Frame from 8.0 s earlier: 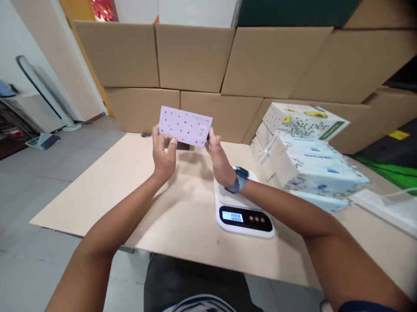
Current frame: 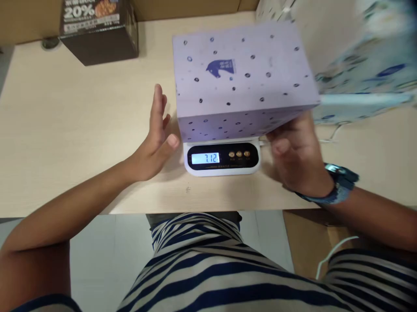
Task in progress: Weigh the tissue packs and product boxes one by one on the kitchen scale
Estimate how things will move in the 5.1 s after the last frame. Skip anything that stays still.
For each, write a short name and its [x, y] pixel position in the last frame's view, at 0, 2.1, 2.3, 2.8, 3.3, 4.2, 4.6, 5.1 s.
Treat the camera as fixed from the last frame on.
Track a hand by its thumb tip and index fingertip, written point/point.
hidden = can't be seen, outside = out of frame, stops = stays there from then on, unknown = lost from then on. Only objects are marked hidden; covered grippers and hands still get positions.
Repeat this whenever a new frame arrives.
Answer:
dark brown oat crisp box: hidden outside [166, 32] [218, 98] [230, 97] stops
right hand: [269, 148]/[270, 88] [110, 18]/[134, 41] [187, 44]/[186, 76] [257, 79]/[265, 57] unknown

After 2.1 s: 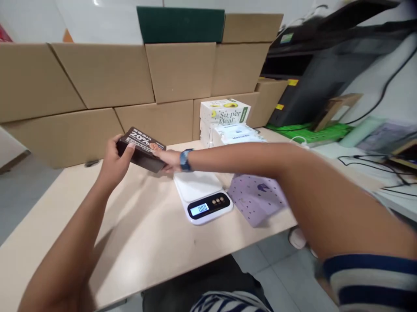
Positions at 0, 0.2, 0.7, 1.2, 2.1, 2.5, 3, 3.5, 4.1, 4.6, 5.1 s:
dark brown oat crisp box: [143, 149] [176, 156] [203, 175] [209, 173] [209, 173] [209, 173] [209, 173] [205, 175] [181, 172] [219, 148] [277, 177]
left hand: [136, 143]/[127, 136] [152, 149]/[152, 142] [192, 211]/[184, 183] [179, 204]/[175, 180] [178, 202]/[178, 182] [180, 203]/[176, 182] [182, 201]/[176, 182] [194, 215]/[173, 179] [181, 206]/[161, 177] [206, 226]/[193, 177] [273, 238]/[276, 196]
right hand: [157, 156]/[161, 160] [186, 159]/[187, 169] [217, 166]/[217, 157] unknown

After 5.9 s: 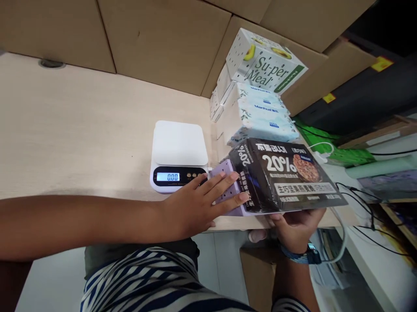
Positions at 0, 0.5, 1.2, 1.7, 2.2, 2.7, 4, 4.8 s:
dark brown oat crisp box: [287, 177] [291, 174] [280, 168] [280, 169] [290, 168] [223, 128] [191, 130] [190, 130]
left hand: [213, 221]/[246, 194] [212, 229]/[237, 201] [188, 189]/[203, 167] [186, 189]/[203, 163] [210, 224]/[220, 164] [152, 208]/[144, 134] [132, 144]/[150, 130] [128, 139]/[148, 129]
right hand: [266, 211]/[304, 194] [275, 209]/[308, 197] [288, 206]/[300, 197] [290, 205]/[296, 209] [398, 236]/[389, 202] [263, 206]/[267, 175] [209, 147]/[233, 155] [204, 143]/[229, 161]

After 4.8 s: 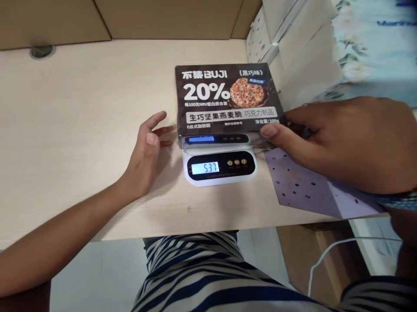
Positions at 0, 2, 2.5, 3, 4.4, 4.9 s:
lilac dotted box with horse logo: [316, 186] [316, 186] [316, 186] [316, 186] [316, 186] [346, 168]
dark brown oat crisp box: [227, 104] [228, 103] [226, 102] [209, 101] [87, 34] [87, 34]
left hand: [150, 139]/[168, 115] [188, 167]/[174, 104] [189, 163]/[177, 102] [186, 184]/[141, 106] [72, 87]/[56, 77] [302, 215]/[306, 147]
right hand: [271, 128]/[287, 138] [245, 130]/[265, 83] [241, 138]/[267, 80] [238, 148]/[255, 84] [98, 43]/[147, 9] outside/[410, 144]

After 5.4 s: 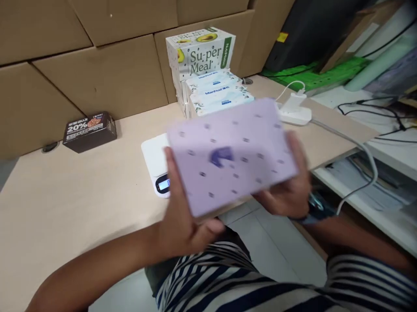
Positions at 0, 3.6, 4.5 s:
lilac dotted box with horse logo: [231, 158] [140, 160] [79, 176]
right hand: [245, 189]/[281, 137] [184, 220]/[166, 169] [81, 156]/[94, 148]

